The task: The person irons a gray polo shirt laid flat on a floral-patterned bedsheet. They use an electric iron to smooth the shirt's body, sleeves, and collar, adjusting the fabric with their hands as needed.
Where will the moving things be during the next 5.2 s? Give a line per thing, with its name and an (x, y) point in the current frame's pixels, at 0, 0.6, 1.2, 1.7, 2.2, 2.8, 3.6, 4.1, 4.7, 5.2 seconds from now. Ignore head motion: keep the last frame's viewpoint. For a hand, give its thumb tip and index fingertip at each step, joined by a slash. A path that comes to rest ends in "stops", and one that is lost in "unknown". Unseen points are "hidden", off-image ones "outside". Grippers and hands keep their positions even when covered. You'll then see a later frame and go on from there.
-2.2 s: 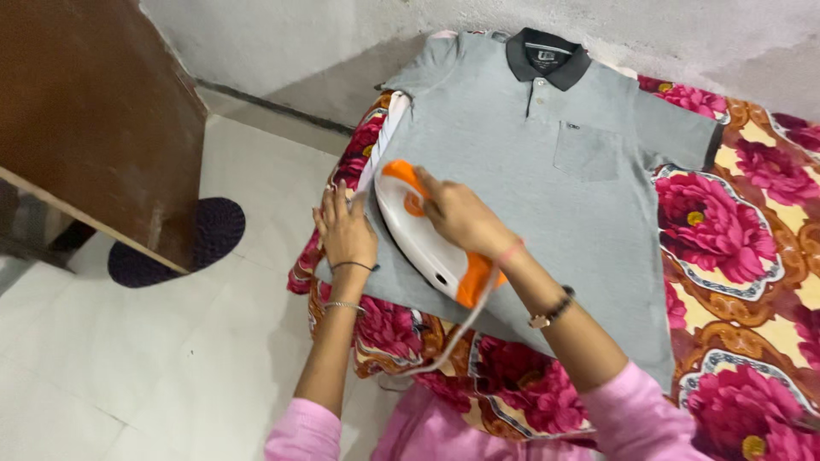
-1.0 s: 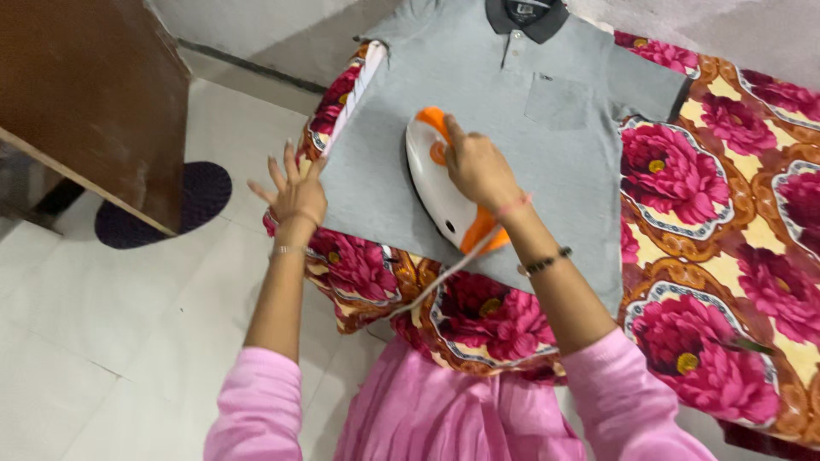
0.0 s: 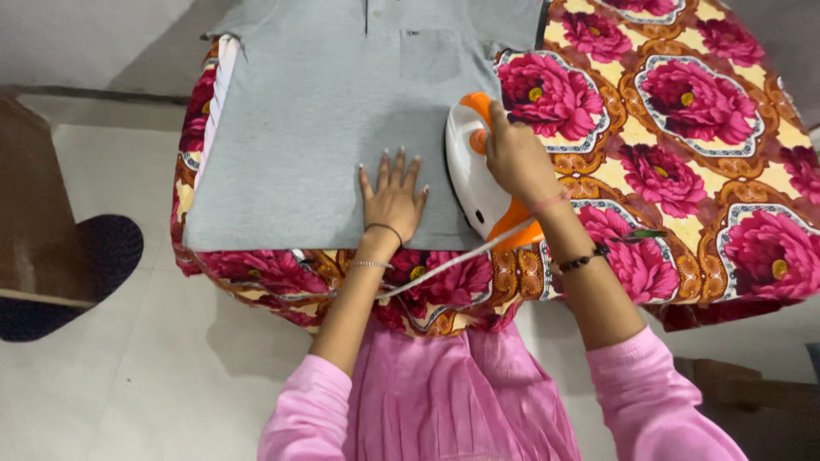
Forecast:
white and orange electric iron: (488, 170) (476, 85) outside outside (354, 32) (333, 17) outside outside (335, 11) (378, 62)
left hand: (424, 189)/(411, 155) (421, 120)/(409, 87) (389, 50)/(372, 24) (359, 36)/(336, 15) (283, 46)/(253, 22) (254, 40)/(243, 42) (226, 44)/(205, 49) (215, 50)/(204, 57) (293, 38)/(287, 23) (309, 37)/(285, 15)
right hand: (491, 138)/(497, 106) (468, 59)/(476, 20) outside outside outside outside outside outside outside (376, 37)/outside

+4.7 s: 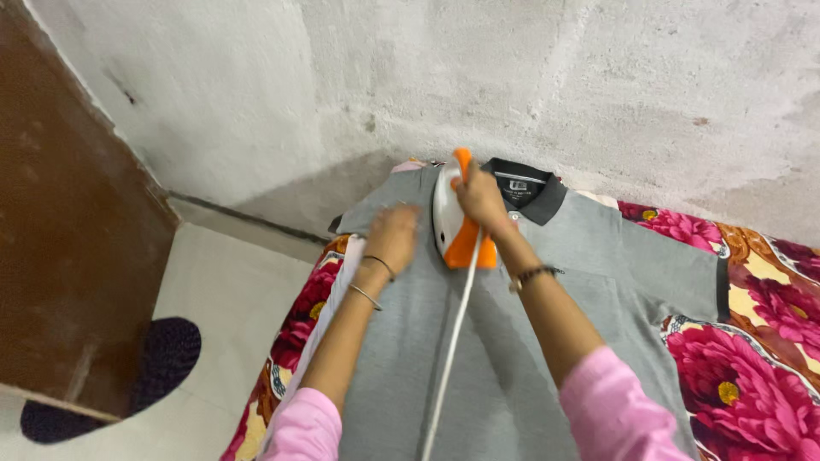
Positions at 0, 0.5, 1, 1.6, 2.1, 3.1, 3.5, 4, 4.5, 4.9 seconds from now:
white and orange electric iron: (463, 211) (505, 305) (587, 255) (670, 263) (686, 266) (783, 348) (810, 363) stops
gray polo shirt with dark collar: (489, 339) (489, 339) (489, 339) (489, 339) (489, 339) (489, 339) (447, 310) (472, 321) (477, 325) (483, 326)
left hand: (411, 225)/(409, 208) (429, 235)/(411, 207) (499, 234)/(504, 205) (628, 328)/(612, 283) (615, 325)/(604, 282) outside (612, 283)/(608, 250) (593, 241)/(575, 215) (570, 262)/(560, 236) (519, 236)/(509, 207)
right hand: (456, 175)/(468, 162) (512, 286)/(518, 242) (600, 224)/(610, 201) (684, 241)/(687, 210) (706, 240)/(711, 216) outside (661, 264)/(665, 264) (633, 220)/(654, 194) (592, 233)/(607, 213) (538, 235)/(544, 205)

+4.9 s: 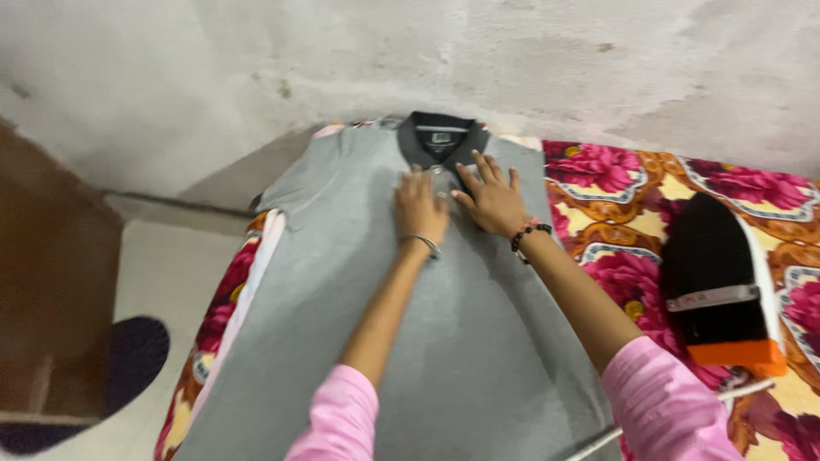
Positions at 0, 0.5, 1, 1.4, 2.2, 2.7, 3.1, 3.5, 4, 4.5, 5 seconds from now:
white and orange electric iron: (720, 286) (720, 286) (720, 286) (720, 286) (720, 286) (720, 286) (692, 267) (656, 238) (658, 228) (526, 186) (518, 199)
left hand: (441, 199)/(428, 172) (272, 205)/(259, 213) (350, 194)/(338, 177) (309, 222)/(305, 190) (326, 218)/(313, 207) (453, 267)/(456, 231) (711, 271)/(736, 237) (744, 298)/(732, 291) (670, 259)/(680, 236) (486, 246)/(483, 215) (486, 256)/(477, 224)
right hand: (456, 196)/(461, 165) (341, 217)/(344, 187) (385, 177)/(389, 165) (399, 176)/(405, 154) (380, 240)/(376, 221) (482, 283)/(477, 245) (715, 283)/(733, 246) (726, 306)/(726, 290) (705, 236)/(717, 220) (539, 169)/(555, 136) (526, 171)/(533, 138)

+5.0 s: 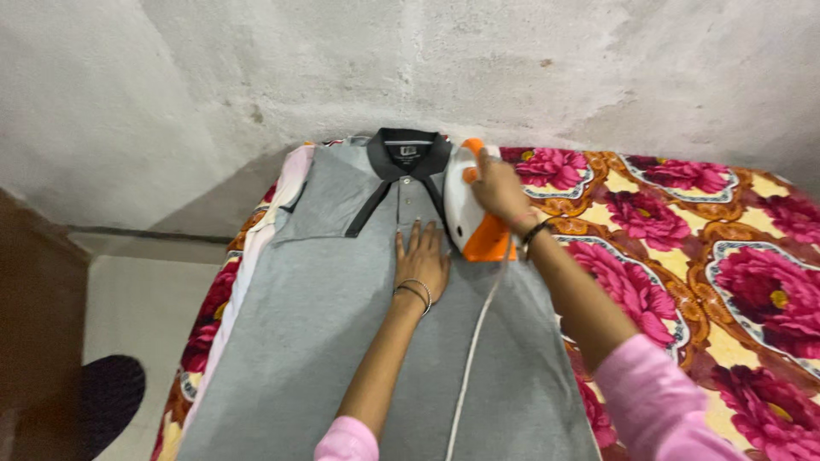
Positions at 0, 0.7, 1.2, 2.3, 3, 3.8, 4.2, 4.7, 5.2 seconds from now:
white and orange electric iron: (477, 202) (471, 189) (357, 198) (384, 185) (417, 171) (487, 193) (484, 215) (459, 257) (441, 303)
left hand: (448, 255)/(438, 227) (437, 251)/(429, 214) (306, 230)/(292, 204) (313, 227)/(297, 208) (391, 216)/(375, 192) (394, 222)/(403, 207) (401, 224)/(403, 209) (385, 264)/(370, 234) (337, 316)/(317, 279)
right hand: (478, 176)/(482, 146) (463, 165)/(472, 145) (345, 178)/(338, 148) (360, 156)/(367, 134) (395, 146)/(395, 126) (476, 164)/(481, 142) (478, 191)/(473, 157) (453, 246)/(445, 209) (425, 312)/(419, 260)

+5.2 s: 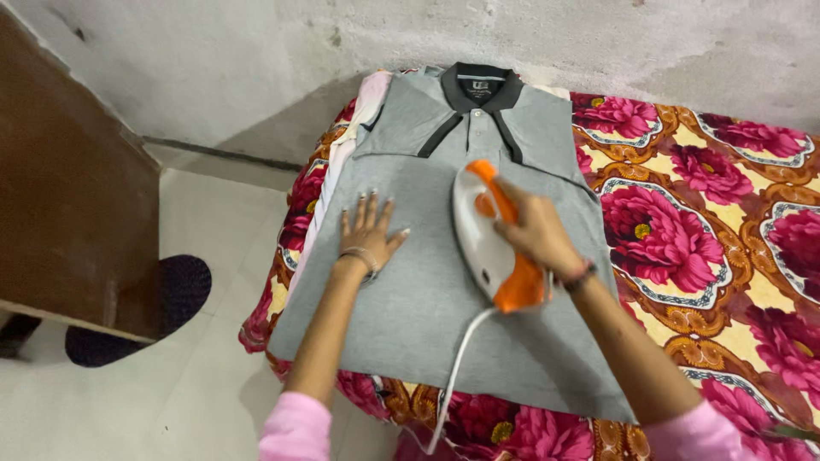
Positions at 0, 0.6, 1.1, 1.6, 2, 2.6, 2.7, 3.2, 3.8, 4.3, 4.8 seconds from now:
white and orange electric iron: (497, 237) (419, 262) (388, 253) (373, 256) (471, 248) (556, 282) (561, 291) (584, 312) (563, 304) (461, 258) (372, 269)
left hand: (405, 232)/(388, 198) (357, 257)/(334, 228) (343, 266)/(331, 244) (339, 278)/(323, 249) (335, 273)/(322, 246) (506, 308)/(498, 274) (507, 309)/(498, 272) (508, 313)/(499, 275) (500, 314)/(481, 273) (375, 266)/(338, 241) (326, 272)/(304, 247)
right hand: (500, 225)/(499, 179) (423, 248)/(403, 201) (381, 240)/(359, 193) (371, 247)/(352, 198) (474, 234)/(468, 191) (563, 272)/(562, 224) (571, 279)/(570, 230) (592, 300)/(596, 249) (564, 294)/(563, 233) (459, 247)/(454, 194) (359, 254)/(343, 203)

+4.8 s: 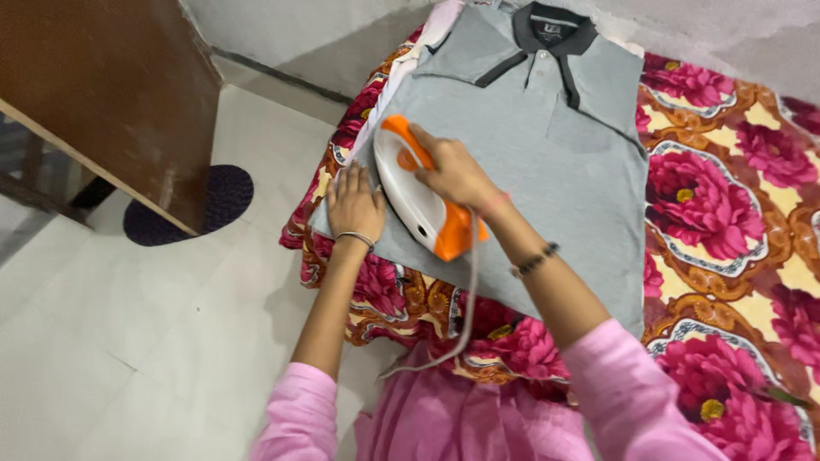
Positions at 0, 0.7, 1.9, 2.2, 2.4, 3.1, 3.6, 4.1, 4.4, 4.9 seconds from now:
white and orange electric iron: (425, 188) (386, 195) (483, 180) (475, 148) (473, 128) (539, 170) (578, 204) (636, 244) (630, 235) (618, 249)
left hand: (377, 192)/(361, 165) (317, 196)/(306, 204) (420, 151)/(417, 119) (422, 133)/(413, 113) (423, 136)/(411, 116) (438, 141)/(439, 117) (501, 197)/(495, 164) (547, 256)/(545, 214) (541, 267)/(538, 221) (537, 276)/(537, 231)
right hand: (417, 171)/(411, 118) (391, 186)/(359, 140) (489, 165)/(475, 113) (480, 130)/(469, 84) (480, 108)/(471, 66) (553, 155)/(550, 106) (593, 189)/(598, 143) (656, 228)/(678, 184) (646, 214)/(672, 171) (631, 229)/(657, 183)

